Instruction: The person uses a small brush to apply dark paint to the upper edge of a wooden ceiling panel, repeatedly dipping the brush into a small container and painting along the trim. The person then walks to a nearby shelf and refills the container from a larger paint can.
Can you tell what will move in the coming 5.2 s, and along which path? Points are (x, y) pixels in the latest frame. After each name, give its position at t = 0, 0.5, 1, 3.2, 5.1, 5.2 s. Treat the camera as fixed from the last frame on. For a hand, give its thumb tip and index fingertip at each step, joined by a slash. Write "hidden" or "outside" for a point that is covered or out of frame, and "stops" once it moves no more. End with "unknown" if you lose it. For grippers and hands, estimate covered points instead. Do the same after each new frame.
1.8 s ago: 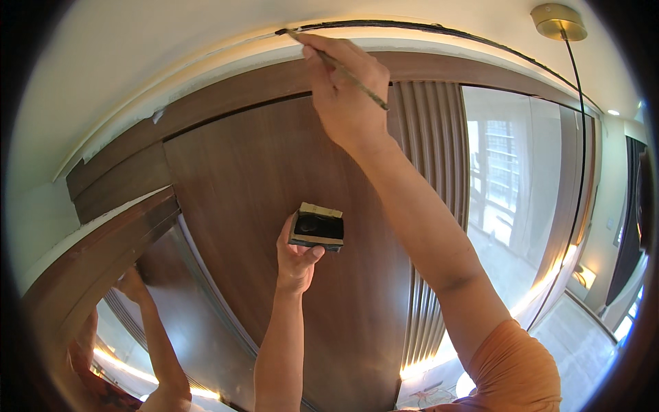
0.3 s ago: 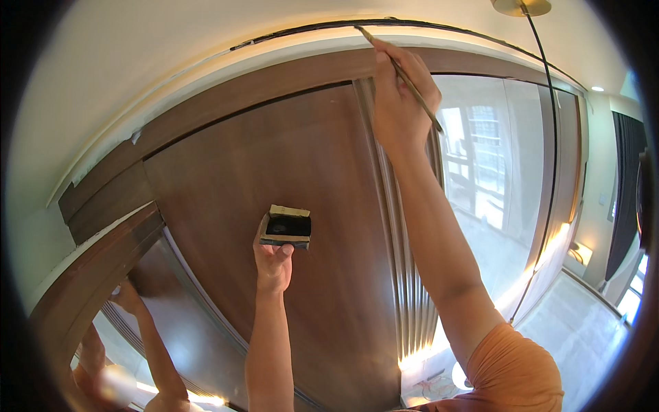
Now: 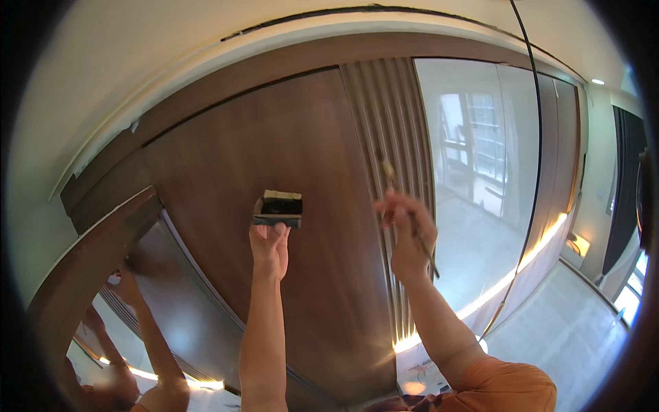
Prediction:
thin wooden paintbrush: (410, 216) (386, 312) (400, 316) (374, 332) (364, 333) (363, 332)
small square container of black paint: (279, 209) (352, 319) (368, 329) (348, 350) (290, 369) (290, 369)
left hand: (279, 222)/(272, 195) (363, 337)/(344, 309) (305, 359)/(289, 327) unknown
right hand: (396, 205)/(388, 193) (364, 347)/(380, 308) (379, 351)/(396, 311) (362, 369)/(372, 332) (378, 325)/(354, 329) (378, 325)/(352, 328)

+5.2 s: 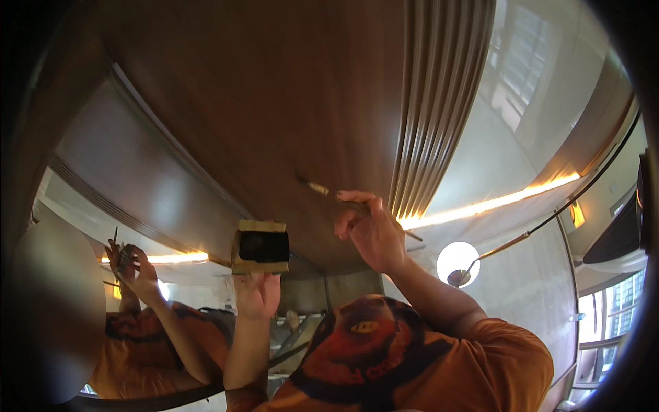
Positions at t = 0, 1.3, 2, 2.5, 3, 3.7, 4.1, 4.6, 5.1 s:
thin wooden paintbrush: (359, 207) (417, 220) (350, 232) (344, 214) (436, 17) hidden hidden hidden hidden
small square container of black paint: (262, 247) (260, 237) (260, 235) (254, 233) (239, 215) (230, 215) stops
left hand: (249, 273)/(246, 235) (244, 274)/(249, 198) (240, 271)/(258, 205) (236, 268)/(251, 206) (228, 239)/(233, 205) (218, 231)/(229, 201) stops
right hand: (379, 201)/(346, 198) (345, 244)/(346, 221) (286, 248)/(290, 241) (289, 239)/(293, 237) outside unknown

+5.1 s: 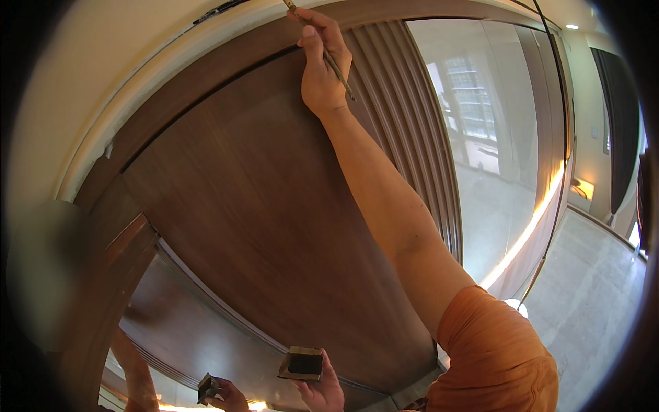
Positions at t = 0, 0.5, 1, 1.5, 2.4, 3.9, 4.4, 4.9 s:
thin wooden paintbrush: (322, 48) (289, 59) (273, 60) (270, 63) (275, 62) (408, 326) (393, 358) (408, 293)
small square container of black paint: (302, 365) (303, 364) (304, 363) (304, 364) (305, 365) (330, 399) (332, 410) (314, 403)
left hand: (297, 377)/(297, 350) (299, 379)/(300, 351) (300, 382)/(301, 353) (300, 379)/(301, 352) (296, 386)/(298, 357) outside/(302, 380) outside/(307, 387) outside/(297, 397)
right hand: (309, 27)/(300, 15) (276, 38)/(269, 23) (258, 48)/(250, 34) (255, 52)/(246, 38) (258, 50)/(251, 34) (406, 336)/(396, 329) (370, 395)/(361, 392) (378, 333)/(373, 320)

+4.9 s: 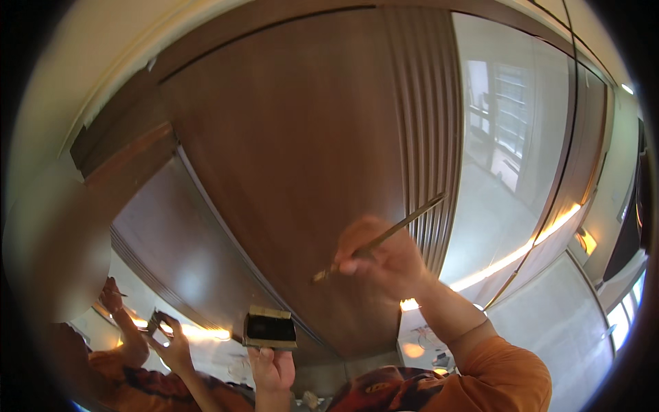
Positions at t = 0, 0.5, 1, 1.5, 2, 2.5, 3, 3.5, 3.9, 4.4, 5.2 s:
thin wooden paintbrush: (379, 239) hidden hidden hidden hidden hidden hidden hidden hidden hidden (306, 283)
left hand: (265, 353)/(257, 320) (244, 342)/(246, 319) (167, 337)/(170, 322) (146, 339)/(149, 330) (148, 337)/(152, 329) (144, 338)/(148, 328) (141, 340)/(142, 334) (141, 339)/(143, 333) (185, 351)/(186, 335) (258, 349)/(257, 324) (266, 358)/(250, 309)
right hand: (342, 266)/(341, 252) outside outside outside outside outside outside outside outside outside (284, 309)/(280, 308)

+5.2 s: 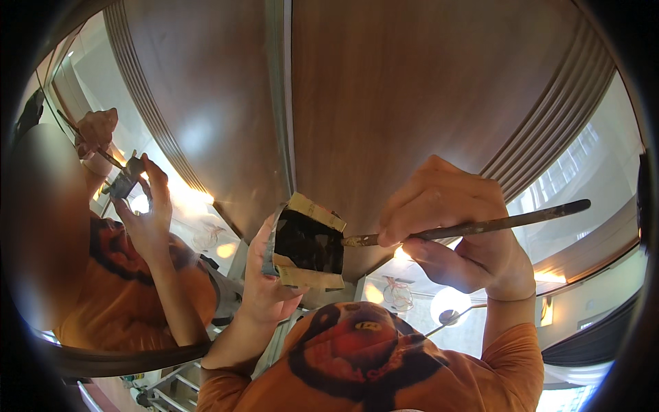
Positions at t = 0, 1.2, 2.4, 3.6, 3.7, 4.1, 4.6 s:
small square container of black paint: (307, 243) (294, 236) (294, 244) (292, 240) stops
left hand: (303, 287)/(289, 204) (293, 269)/(276, 211) (286, 284)/(279, 219) (282, 275)/(278, 223) (283, 274)/(278, 223) (281, 275)/(277, 225) (278, 281)/(272, 233)
right hand: (401, 249)/(393, 244) (595, 42)/(582, 24) unknown

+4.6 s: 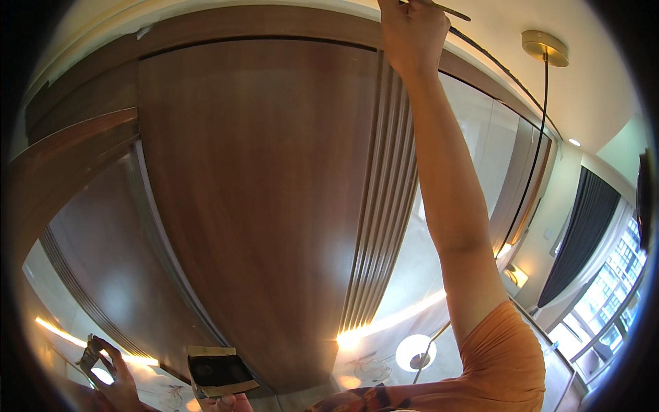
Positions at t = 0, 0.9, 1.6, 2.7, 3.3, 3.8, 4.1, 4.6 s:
thin wooden paintbrush: (422, 2) (429, 15) (438, 20) (546, 320) outside outside outside outside
small square container of black paint: (219, 372) (216, 371) (215, 370) (294, 233) (277, 232) (274, 217) (276, 211) (277, 209)
left hand: (228, 407)/(205, 373) (230, 397)/(208, 365) (225, 394)/(204, 364) (278, 233)/(308, 216) (272, 242)/(292, 220) (261, 226)/(286, 204) (264, 223)/(287, 199) (266, 218)/(290, 198)
right hand: outside (407, 4)/outside (413, 8)/(408, 0) (555, 337)/(551, 326) outside outside stops

